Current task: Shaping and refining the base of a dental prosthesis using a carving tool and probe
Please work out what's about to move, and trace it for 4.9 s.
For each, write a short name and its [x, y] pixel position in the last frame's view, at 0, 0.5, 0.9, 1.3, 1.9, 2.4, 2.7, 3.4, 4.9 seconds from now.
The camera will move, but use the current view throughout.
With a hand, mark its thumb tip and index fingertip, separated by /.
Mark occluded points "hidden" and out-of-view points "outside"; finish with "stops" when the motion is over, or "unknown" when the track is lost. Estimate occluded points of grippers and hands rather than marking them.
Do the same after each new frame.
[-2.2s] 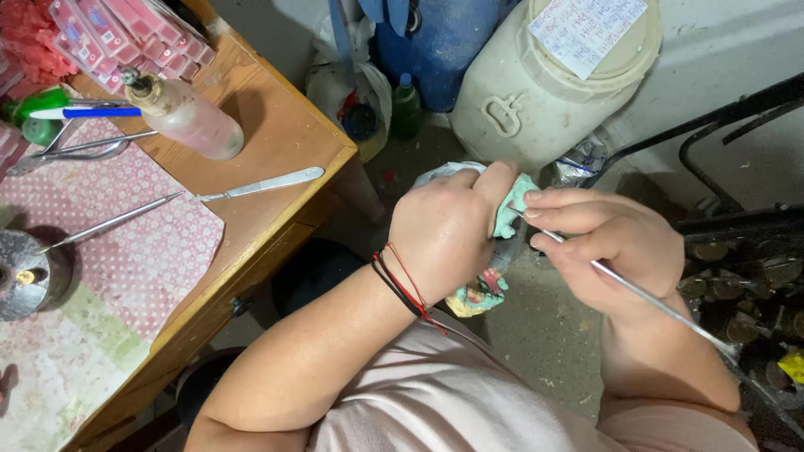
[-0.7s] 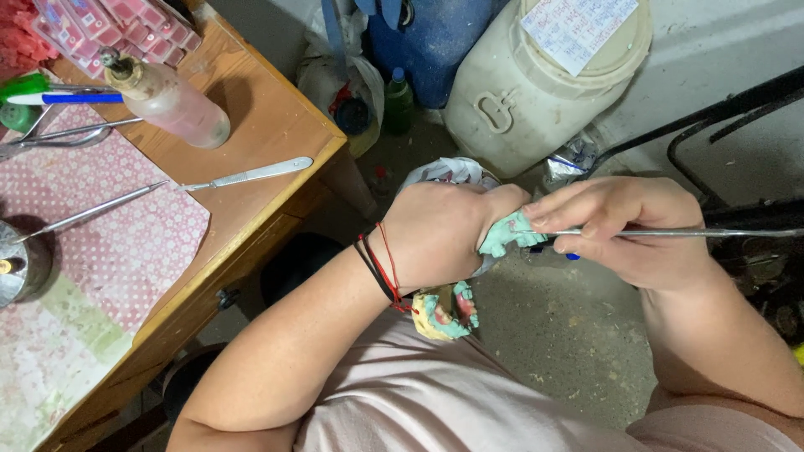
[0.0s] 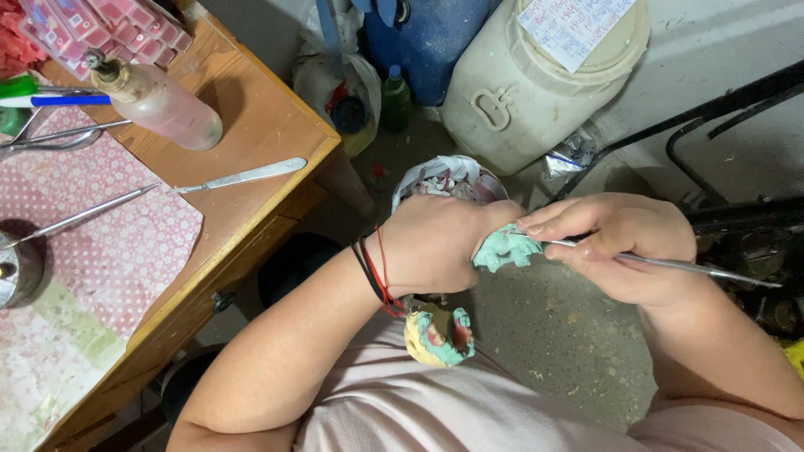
dental articulator with green and yellow casts: [446, 299] [440, 302] [440, 306] [436, 299] [436, 302] [435, 294] [433, 295] [431, 283] [225, 330]
slim metal dental probe: [651, 261] [644, 230] [644, 251] [651, 233] [633, 262] [647, 236] [642, 227] [644, 250] hidden
left hand: [471, 267]/[507, 232] [481, 276]/[510, 249] [475, 281]/[504, 251] [475, 269]/[511, 244] [473, 279]/[506, 254] [476, 255]/[495, 237] [478, 253]/[498, 234] [455, 250]/[486, 225] [169, 356]/[112, 273]
right hand: [555, 260]/[577, 259] [562, 258]/[584, 246] [554, 266]/[576, 255] [569, 260]/[593, 243] [552, 265]/[569, 257] [560, 263]/[576, 253] [558, 261]/[581, 248] [532, 213]/[563, 236] [502, 192]/[493, 190]

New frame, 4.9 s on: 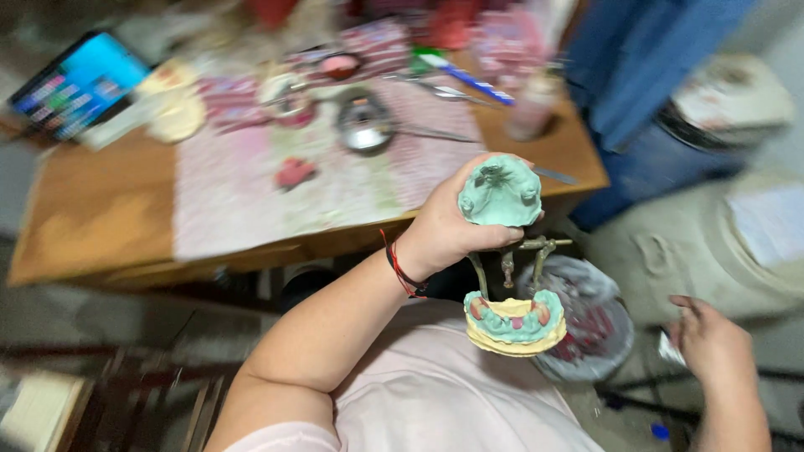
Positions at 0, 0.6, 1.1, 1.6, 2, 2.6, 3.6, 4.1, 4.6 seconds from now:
dental articulator with green and yellow casts: [509, 251] [152, 177] [140, 186] stops
slim metal dental probe: hidden [469, 128] [481, 110] [471, 99] stops
pink wax denture: [294, 173] [294, 173] [294, 173] [294, 173] [298, 164] [305, 161] [312, 183] [312, 190] [313, 193]
left hand: [522, 239]/[524, 168] [141, 164]/[84, 136] [135, 171]/[72, 149] [103, 212]/[106, 256] [288, 193]/[277, 181] [314, 178]/[305, 166] [315, 184]/[294, 157] [315, 189]/[295, 157] [317, 193]/[296, 162]
right hand: [687, 310]/[672, 304] [505, 152]/[502, 137] [516, 137]/[516, 128] [380, 166]/[382, 161] [313, 175]/[328, 149] [333, 175]/[333, 154] [348, 175]/[344, 153] [347, 187]/[342, 172] [346, 192]/[341, 177]

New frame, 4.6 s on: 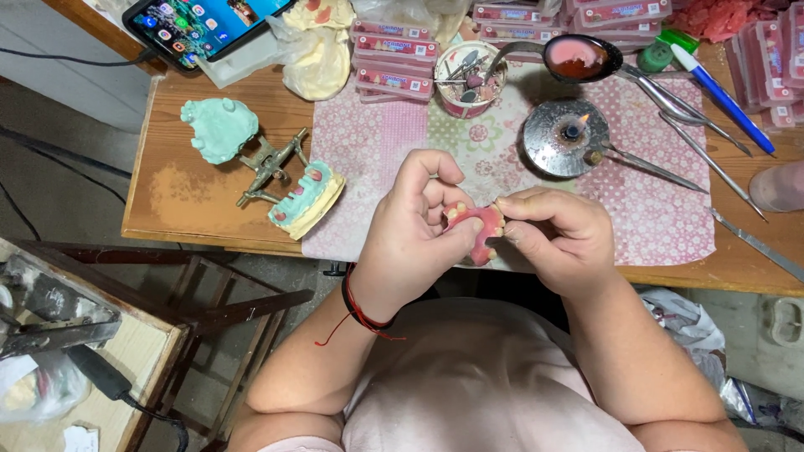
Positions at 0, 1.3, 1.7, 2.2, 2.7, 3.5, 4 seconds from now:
metal wax carving tool with dark tip: [657, 171] [660, 148] [695, 146] [675, 143] [668, 145] [675, 163] [611, 179]
pink wax denture: [477, 229] [493, 181] [536, 149] [520, 141] [526, 154] [536, 190] [528, 217]
left hand: [473, 223]/[455, 181] [481, 182]/[454, 136] [524, 144]/[510, 141] [503, 135]/[506, 126] [514, 149]/[516, 142] [529, 178]/[538, 173] [522, 204]/[530, 203]
right hand: [505, 229]/[502, 208] [664, 178]/[654, 171] [658, 128]/[652, 126] [682, 129]/[651, 128] [677, 132]/[645, 133] [665, 166]/[629, 159] [549, 213]/[603, 202]

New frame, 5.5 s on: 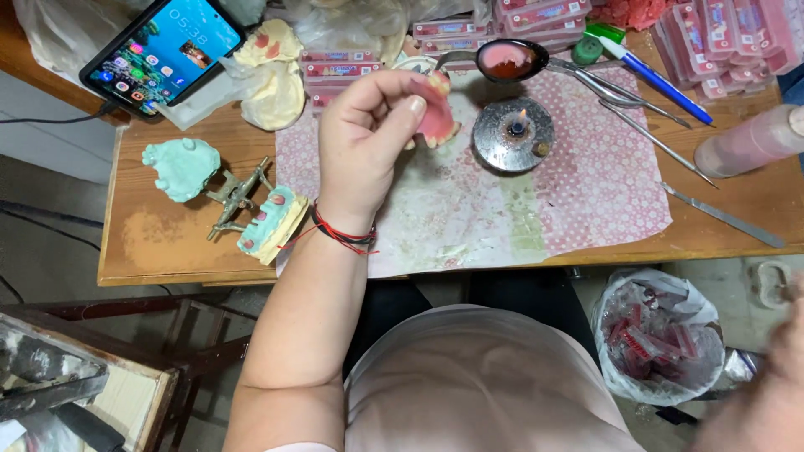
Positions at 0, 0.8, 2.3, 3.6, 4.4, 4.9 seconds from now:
metal wax carving tool with dark tip: hidden [594, 145] [617, 147] [608, 144] [613, 144] [587, 169]
pink wax denture: [435, 113] [469, 163] [473, 171] [468, 168] [471, 172] [472, 182]
left hand: [420, 104]/[428, 88] [463, 147]/[474, 143] [464, 155]/[477, 154] [464, 151]/[469, 147] [469, 152]/[473, 152] [473, 161]/[478, 159]
right hand: [800, 258]/[775, 229] [592, 123]/[569, 129] [584, 135]/[581, 125] [593, 127]/[579, 126] [596, 129]/[582, 131] [590, 165]/[565, 160]

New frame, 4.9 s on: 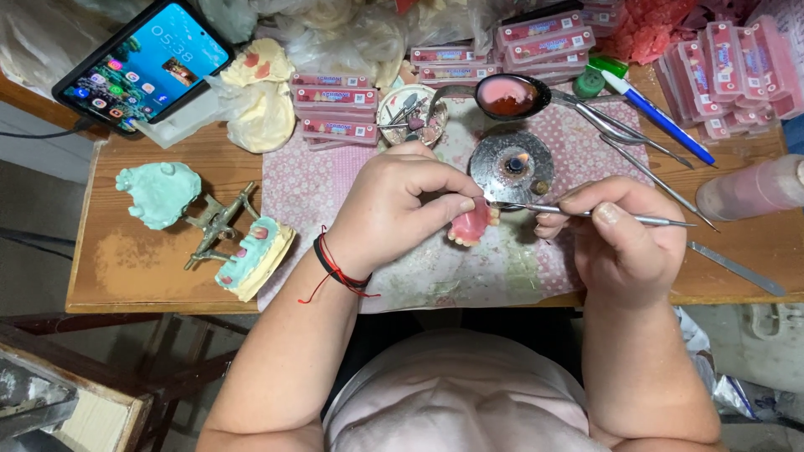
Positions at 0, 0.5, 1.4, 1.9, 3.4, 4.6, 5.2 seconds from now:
metal wax carving tool with dark tip: [593, 215] [593, 218] [599, 220] [627, 189] [626, 189] [627, 199] [597, 231]
left hand: [473, 200]/[479, 198] [477, 207]/[482, 207] [478, 206]/[483, 209] [479, 194]/[488, 190] [459, 199]/[468, 199] [460, 199]/[470, 205] [470, 217]/[481, 227]
right hand: [596, 211]/[570, 202] [597, 220]/[569, 214] [605, 225]/[577, 218] [613, 174]/[587, 168] [607, 171]/[589, 170] [608, 191]/[597, 183] [596, 235]/[575, 227]

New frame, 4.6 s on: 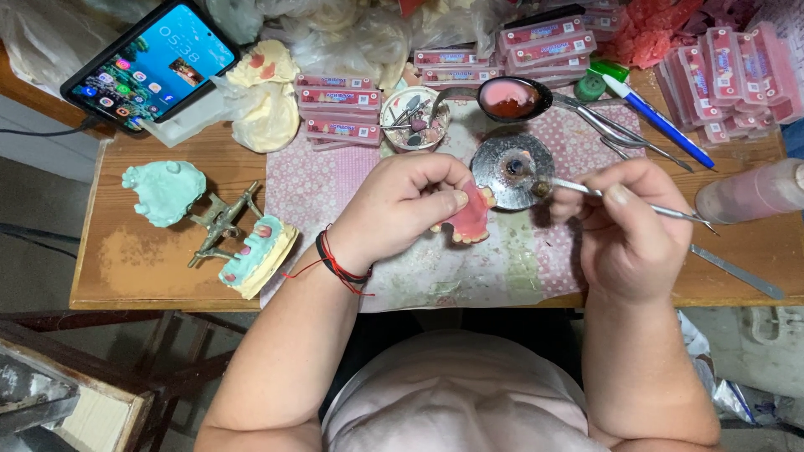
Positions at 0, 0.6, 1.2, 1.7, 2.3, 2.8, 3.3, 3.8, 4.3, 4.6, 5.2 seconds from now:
metal wax carving tool with dark tip: [626, 201] [596, 231] [599, 236] [609, 240] [605, 237] [620, 207] [611, 187] [620, 189] [584, 231] [583, 230] [584, 236]
pink wax denture: [469, 212] [474, 236] [475, 240] [477, 242] [475, 246] [480, 233] [472, 203] [476, 210] [471, 211] stops
left hand: [460, 200]/[471, 205] [471, 217]/[481, 227] [477, 218]/[481, 228] [481, 220]/[485, 230] [483, 224]/[484, 233] [471, 217]/[482, 222] [467, 194]/[482, 186] [466, 202]/[471, 197] [464, 211]/[465, 210] [471, 206]/[464, 206] [472, 207]/[465, 206]
right hand: [607, 193]/[596, 185] [594, 236]/[574, 228] [597, 242]/[575, 235] [597, 248]/[578, 243] [595, 241]/[575, 235] [594, 204]/[579, 188] [591, 171]/[572, 165] [593, 175]/[581, 169] [577, 230]/[551, 227] [575, 229]/[551, 225] [574, 235]/[553, 230]

